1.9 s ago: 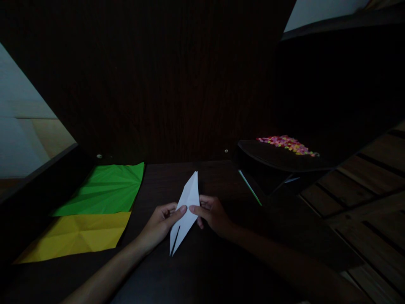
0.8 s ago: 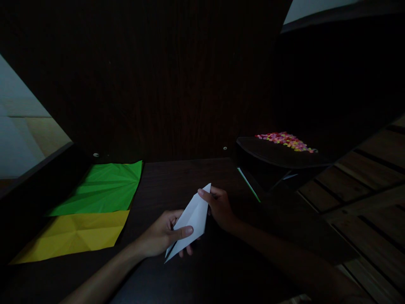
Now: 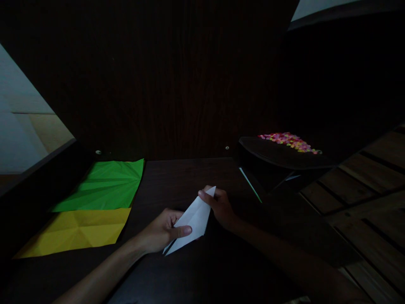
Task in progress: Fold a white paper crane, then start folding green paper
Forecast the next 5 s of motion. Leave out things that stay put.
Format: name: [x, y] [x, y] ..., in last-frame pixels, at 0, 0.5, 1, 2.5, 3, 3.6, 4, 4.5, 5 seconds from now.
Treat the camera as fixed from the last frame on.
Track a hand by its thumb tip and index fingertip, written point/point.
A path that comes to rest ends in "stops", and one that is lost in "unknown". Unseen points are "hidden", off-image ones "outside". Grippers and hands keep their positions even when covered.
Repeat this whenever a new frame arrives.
white folded origami paper: [194, 220] [197, 208] [198, 208] [195, 217] [188, 204] [187, 203] [188, 204] [194, 222] [195, 225]
left hand: [196, 232]/[197, 234] [193, 216]/[194, 228] [192, 213]/[198, 224] [193, 217]/[191, 203] [186, 206]/[184, 197] [184, 204]/[182, 190] [185, 211]/[182, 186] [190, 226]/[193, 199] [190, 232]/[196, 205]
right hand: [198, 194]/[204, 205] [200, 188]/[205, 194] [202, 187]/[206, 195] [195, 193]/[201, 199] [191, 203]/[192, 199] [195, 192]/[192, 191] [196, 193]/[194, 197] [199, 187]/[200, 195] [202, 187]/[206, 197]

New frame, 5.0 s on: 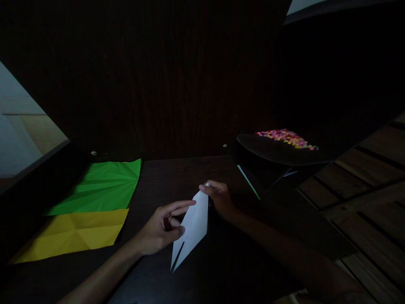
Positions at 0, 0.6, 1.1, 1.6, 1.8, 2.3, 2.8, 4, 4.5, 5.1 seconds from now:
white folded origami paper: [193, 224] [189, 225] [185, 216] [186, 221] [184, 222] [182, 223] [181, 223] [187, 215] stops
left hand: [188, 231]/[194, 204] [185, 230]/[192, 206] [183, 212]/[186, 199] [186, 217]/[188, 194] [184, 214]/[186, 194] [183, 212]/[185, 195] [186, 209]/[184, 205] [186, 209]/[188, 197] [184, 211]/[191, 200] [184, 212]/[192, 202]
right hand: [200, 186]/[204, 196] [201, 183]/[208, 197] [201, 185]/[200, 183] [198, 188]/[198, 180] [200, 186]/[198, 183] [199, 185]/[199, 188] [194, 196]/[193, 189] [193, 201]/[191, 197] [194, 196]/[194, 190] [194, 192]/[193, 197]

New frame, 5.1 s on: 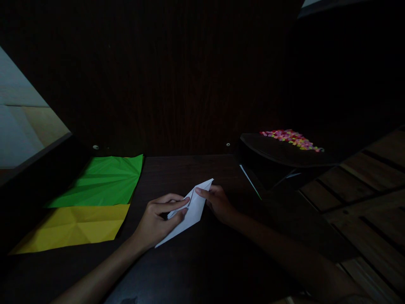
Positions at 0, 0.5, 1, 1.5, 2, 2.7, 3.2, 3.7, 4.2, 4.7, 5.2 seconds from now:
white folded origami paper: [189, 211] [188, 215] [190, 216] [191, 216] [192, 215] [193, 211] [195, 206] [196, 201] stops
left hand: [186, 210]/[194, 200] [188, 211]/[193, 202] [190, 211]/[194, 203] [191, 212]/[195, 203] [191, 211]/[196, 201] [190, 211]/[193, 198] [190, 209]/[193, 196] [185, 203]/[186, 195] stops
right hand: [196, 190]/[195, 195] [195, 191]/[194, 197] [193, 195]/[193, 196] [194, 195]/[195, 197] [195, 194]/[197, 199] [196, 190]/[199, 194] [195, 190]/[197, 194] [199, 186]/[199, 189] [199, 186]/[199, 189] [199, 186]/[200, 188] [195, 194]/[196, 190]

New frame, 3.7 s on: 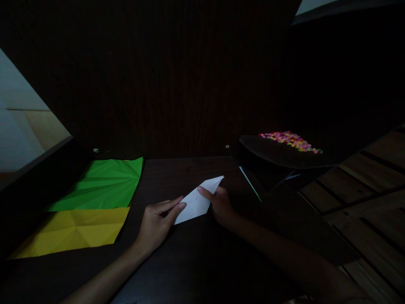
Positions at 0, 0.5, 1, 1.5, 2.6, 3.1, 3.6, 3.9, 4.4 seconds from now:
right hand: [198, 189]/[199, 191] [199, 189]/[199, 192] [199, 188]/[200, 191] [195, 196]/[196, 193] [197, 192]/[199, 185] [199, 188]/[197, 190] stops

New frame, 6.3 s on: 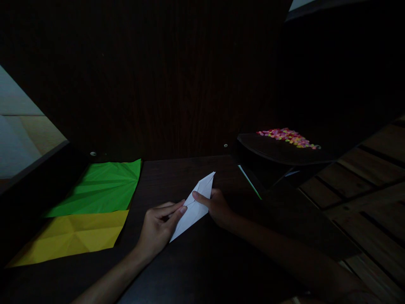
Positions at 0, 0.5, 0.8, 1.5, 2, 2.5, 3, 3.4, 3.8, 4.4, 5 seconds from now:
white folded origami paper: [194, 207] [196, 208] [196, 207] [198, 206] [197, 208] [197, 207] [195, 209] [194, 214] [194, 218] [193, 223] [192, 213]
left hand: [187, 209]/[189, 201] [189, 211]/[189, 204] [189, 211]/[190, 206] [190, 215]/[190, 208] [190, 213]/[193, 210] [190, 214]/[193, 212] [189, 213]/[191, 214] [191, 214]/[194, 212] [191, 216]/[194, 214] [189, 216]/[191, 218] [186, 210]/[188, 212]
right hand: [192, 193]/[193, 198] [192, 194]/[194, 198] [193, 195]/[195, 200] [194, 195]/[197, 201] [193, 197]/[196, 202] [194, 196]/[196, 201] [192, 196]/[195, 200] [190, 200]/[194, 207] [193, 196]/[191, 200] [195, 195]/[192, 200] [188, 206]/[190, 208]

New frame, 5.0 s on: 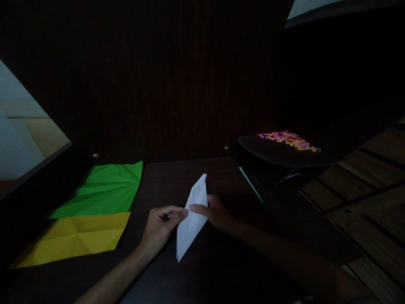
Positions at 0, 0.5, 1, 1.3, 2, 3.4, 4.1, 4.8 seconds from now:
white folded origami paper: [193, 215] [191, 215] [193, 216] [192, 218] [193, 222] [187, 258] [186, 222] [185, 206]
left hand: [188, 212]/[189, 214] [185, 207]/[186, 212] [187, 209]/[187, 216] [187, 208]/[187, 214] [186, 208]/[185, 219] [197, 225]/[198, 230] [183, 202]/[182, 206] [188, 207]/[182, 202]
right hand: [190, 208]/[191, 210] [189, 211]/[188, 211] [192, 208]/[192, 212] [191, 211]/[189, 214] [190, 207]/[187, 206] [191, 203]/[195, 209] [188, 216]/[189, 204] [190, 202]/[190, 198]

